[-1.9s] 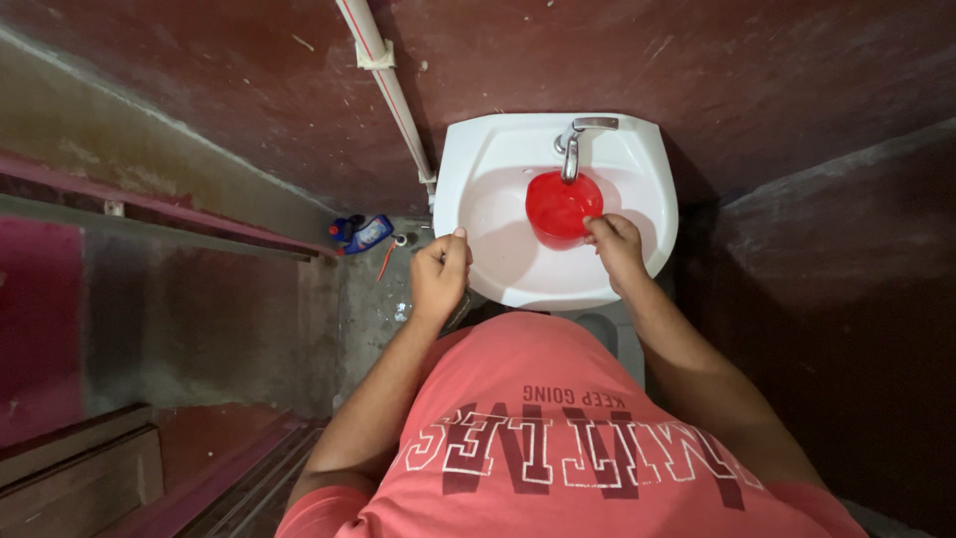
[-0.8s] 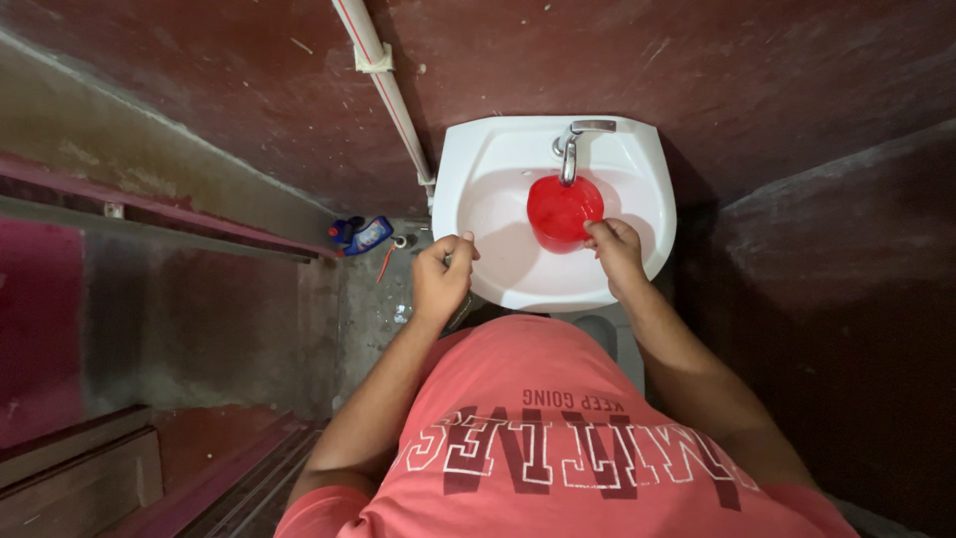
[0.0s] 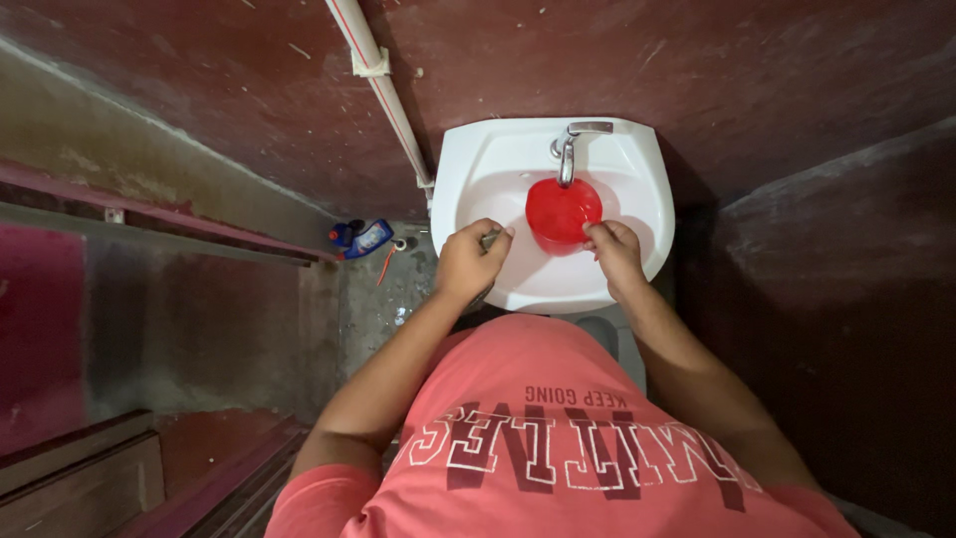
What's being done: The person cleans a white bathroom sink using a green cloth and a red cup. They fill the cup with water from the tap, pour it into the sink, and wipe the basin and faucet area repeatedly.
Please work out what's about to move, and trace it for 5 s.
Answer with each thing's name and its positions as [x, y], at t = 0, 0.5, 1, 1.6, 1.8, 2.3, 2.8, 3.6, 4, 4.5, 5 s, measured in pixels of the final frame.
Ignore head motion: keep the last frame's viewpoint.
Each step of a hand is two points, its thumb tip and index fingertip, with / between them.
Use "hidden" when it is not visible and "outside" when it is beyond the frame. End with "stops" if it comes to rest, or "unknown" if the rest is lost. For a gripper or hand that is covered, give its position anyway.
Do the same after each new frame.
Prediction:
red plastic cup: [563, 214] [564, 215] [564, 213] [591, 219] [617, 219] [644, 217] [670, 215] [666, 177] [654, 174] [683, 167] [701, 174]
green striped cloth: [488, 241] [492, 249] [494, 241] [489, 171] [503, 159] [492, 158] [473, 200] [441, 271] [449, 270] [458, 263] [457, 264]
chrome tap lever: [590, 127] [590, 127] [590, 127] [598, 118] [600, 119] [579, 127] [568, 145] stops
left hand: [509, 233]/[502, 238] [513, 250]/[502, 249] [506, 246]/[506, 237] [561, 171]/[585, 110] [574, 163]/[604, 108] [553, 177]/[584, 149] [508, 212]/[540, 168] [451, 270]/[449, 252] [460, 267]/[458, 252] [468, 261]/[467, 247] [468, 261]/[468, 247]
right hand: [589, 225]/[586, 237] [589, 226]/[585, 236] [591, 225]/[586, 234] [618, 233]/[615, 241] [645, 240]/[642, 246] [675, 238]/[672, 245] [706, 231]/[702, 236] [704, 165]/[702, 179] [687, 155]/[688, 168] [718, 152]/[720, 163] [736, 155]/[737, 171]

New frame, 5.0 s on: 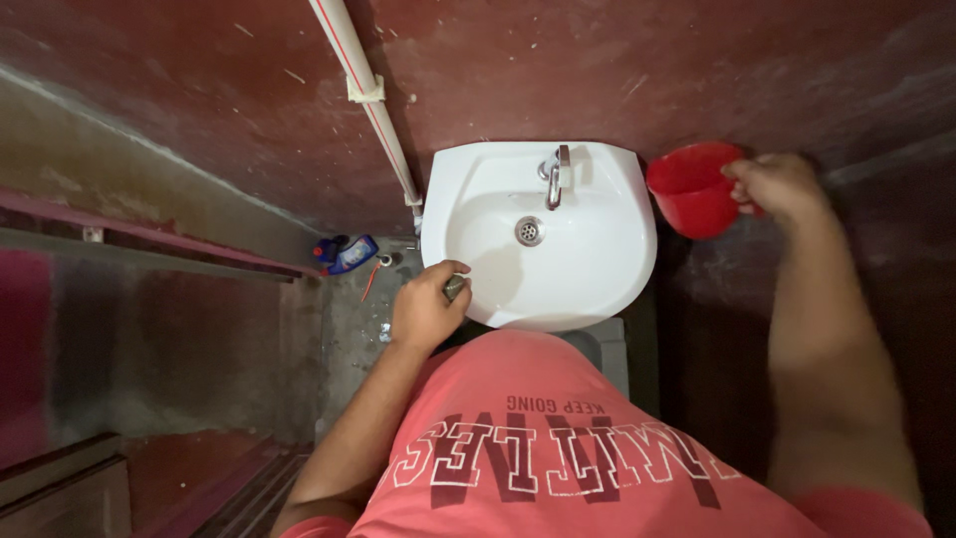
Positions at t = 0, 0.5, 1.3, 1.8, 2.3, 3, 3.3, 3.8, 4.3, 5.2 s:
red plastic cup: [696, 188] [694, 175] [571, 167] [535, 165] [561, 187] [595, 200] [615, 207] [628, 304] [507, 271] [612, 348]
green striped cloth: [454, 287] [448, 288] [448, 266] [406, 303] [381, 296] [370, 312] [362, 309] [354, 302] [342, 319] [341, 301]
left hand: [465, 284]/[465, 269] [460, 285]/[458, 269] [459, 268]/[455, 254] [420, 301]/[415, 287] [393, 295]/[390, 280] [383, 314]/[382, 297] [374, 311]/[373, 295] [367, 301]/[366, 291] [354, 315]/[351, 307] [353, 301]/[353, 291]
right hand: [731, 170]/[732, 186] [736, 169]/[735, 177] [608, 143]/[617, 162] [563, 133]/[575, 152] [602, 172]/[607, 196] [641, 171]/[643, 197] [670, 202]/[658, 218] [664, 304]/[667, 322] [531, 265]/[547, 283] [635, 338]/[648, 361]

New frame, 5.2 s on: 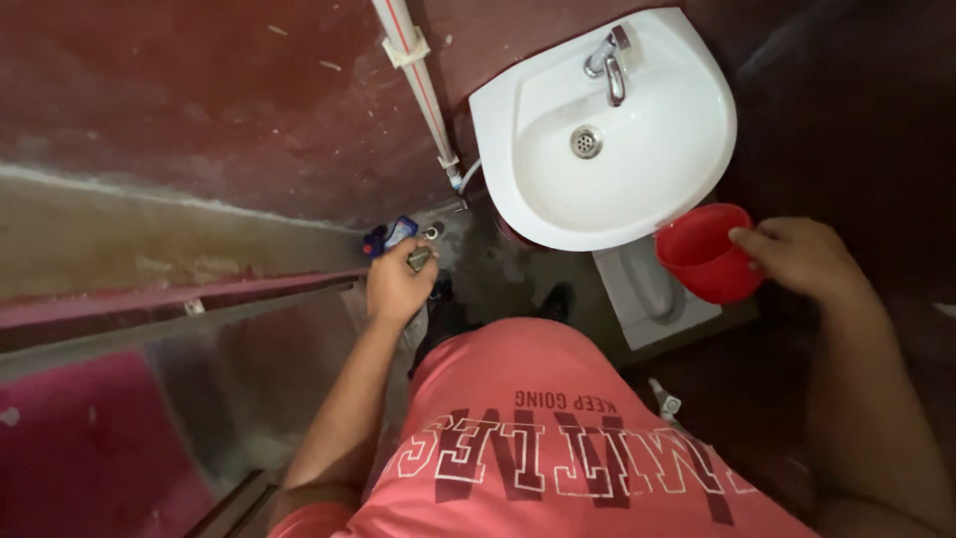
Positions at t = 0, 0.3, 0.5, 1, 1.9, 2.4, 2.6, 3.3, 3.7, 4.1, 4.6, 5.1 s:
red plastic cup: [710, 253] [735, 229] [772, 196] [764, 222] [802, 147] [739, 111] [730, 101] [648, 155] [682, 160] [602, 164] [607, 170] [566, 184]
green striped cloth: [420, 260] [420, 263] [419, 263] [418, 262] [411, 276] [402, 282] [400, 281] [517, 185] [472, 209] [461, 215] [451, 213] [451, 216]
left hand: [432, 257]/[429, 248] [433, 261]/[429, 252] [433, 260]/[431, 252] [435, 259]/[429, 248] [427, 270]/[422, 263] [417, 275]/[412, 267] [416, 274]/[409, 267] [532, 180]/[524, 150] [476, 177]/[467, 156] [472, 200]/[442, 162] [452, 186]/[439, 171] [450, 189]/[438, 177]
right hand: [737, 234]/[753, 258] [776, 213]/[776, 232] [825, 181]/[819, 198] [803, 191]/[804, 216] [864, 113]/[860, 137] [775, 68]/[775, 92] [780, 67]/[775, 89] [668, 151]/[689, 139] [722, 152]/[723, 166] [617, 165]/[639, 143] [640, 160]/[642, 169] [576, 174]/[592, 164]

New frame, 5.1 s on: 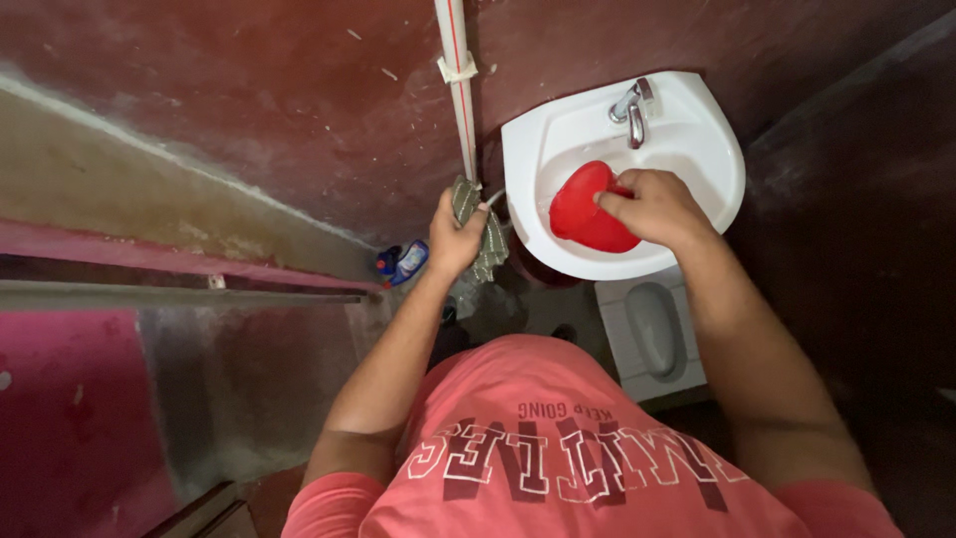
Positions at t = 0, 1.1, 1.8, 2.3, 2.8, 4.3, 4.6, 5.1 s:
red plastic cup: [592, 209] [637, 248] [696, 269] [795, 220] [759, 211] [822, 259] [706, 280] [659, 269]
green striped cloth: [480, 230] [482, 234] [495, 238] [496, 239] [506, 236] [510, 221] [534, 211] [569, 228]
left hand: [482, 205]/[471, 193] [487, 209]/[478, 198] [502, 214]/[493, 196] [502, 215]/[492, 197] [511, 213]/[501, 195] [517, 197]/[509, 179] [540, 188]/[530, 177] [574, 202]/[561, 192]
right hand: [602, 200]/[616, 193] [659, 250]/[668, 258] [695, 278]/[716, 275] [807, 245]/[822, 242] [782, 254]/[785, 250] [803, 280]/[807, 287] [709, 283]/[716, 294] [649, 266]/[648, 263]

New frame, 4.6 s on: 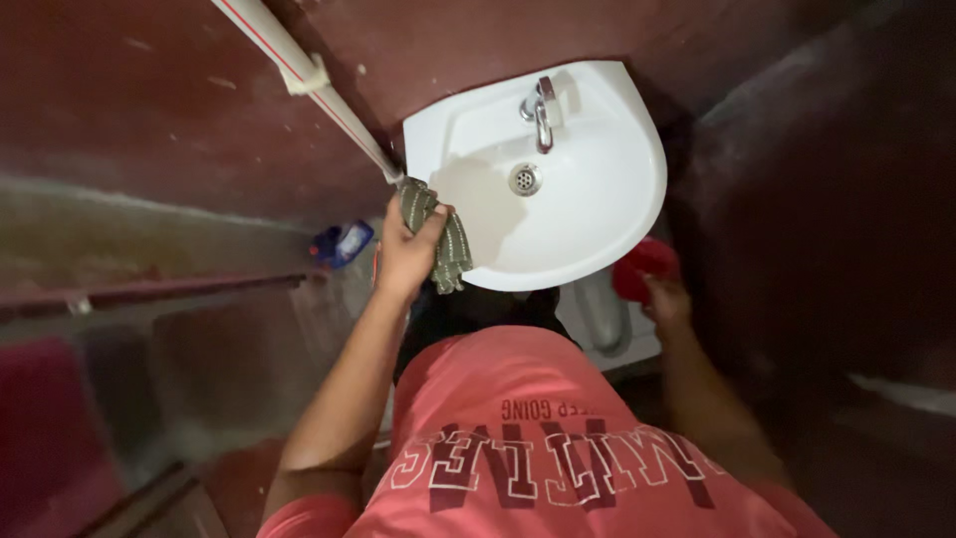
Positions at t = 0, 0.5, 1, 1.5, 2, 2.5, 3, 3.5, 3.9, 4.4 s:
red plastic cup: [644, 269] [601, 259] hidden hidden hidden hidden hidden hidden hidden hidden
green striped cloth: [438, 235] [475, 250] [481, 228] [495, 211] [527, 216] [520, 221] [518, 221] [523, 227] [529, 229] [540, 236]
left hand: [440, 210]/[430, 198] [476, 223]/[464, 211] [485, 204]/[472, 187] [505, 188]/[492, 171] [522, 191]/[522, 177] [511, 219]/[508, 192] [509, 222]/[503, 208] [510, 219]/[506, 211] [510, 225]/[501, 202] [510, 239]/[499, 223]
right hand: [646, 273]/[655, 282] [590, 256]/[590, 253] [589, 212]/[588, 204] [633, 245]/[636, 239] [618, 226]/[621, 207] [521, 236]/[534, 220] [530, 226]/[538, 203] [519, 232]/[519, 206] [524, 227]/[520, 204] [533, 236]/[531, 216]

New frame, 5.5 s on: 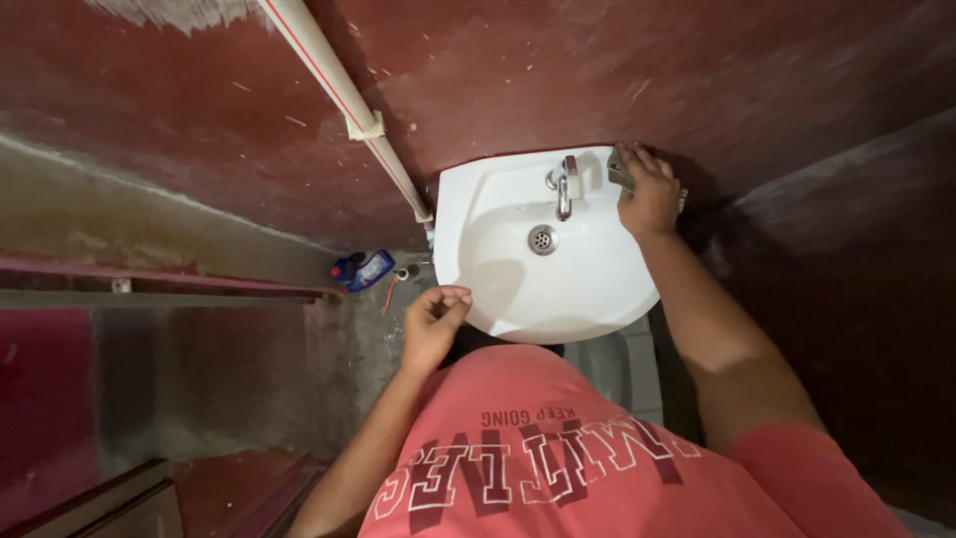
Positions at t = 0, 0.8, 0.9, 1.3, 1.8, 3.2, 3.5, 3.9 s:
green striped cloth: [621, 169] [652, 156] [647, 159] [604, 167] [630, 214] [621, 178] [639, 174] [639, 177]
left hand: [466, 299]/[467, 294] [437, 312]/[437, 305] [433, 312]/[433, 304] [450, 304]/[451, 296] [454, 293]/[449, 282] [452, 306]/[428, 274] stops
right hand: [631, 190]/[624, 149] [646, 157]/[653, 161] [648, 164]/[652, 164] [613, 182]/[609, 150] [647, 242]/[628, 201] [631, 195]/[628, 170] [642, 179]/[645, 174] [641, 183]/[647, 183]

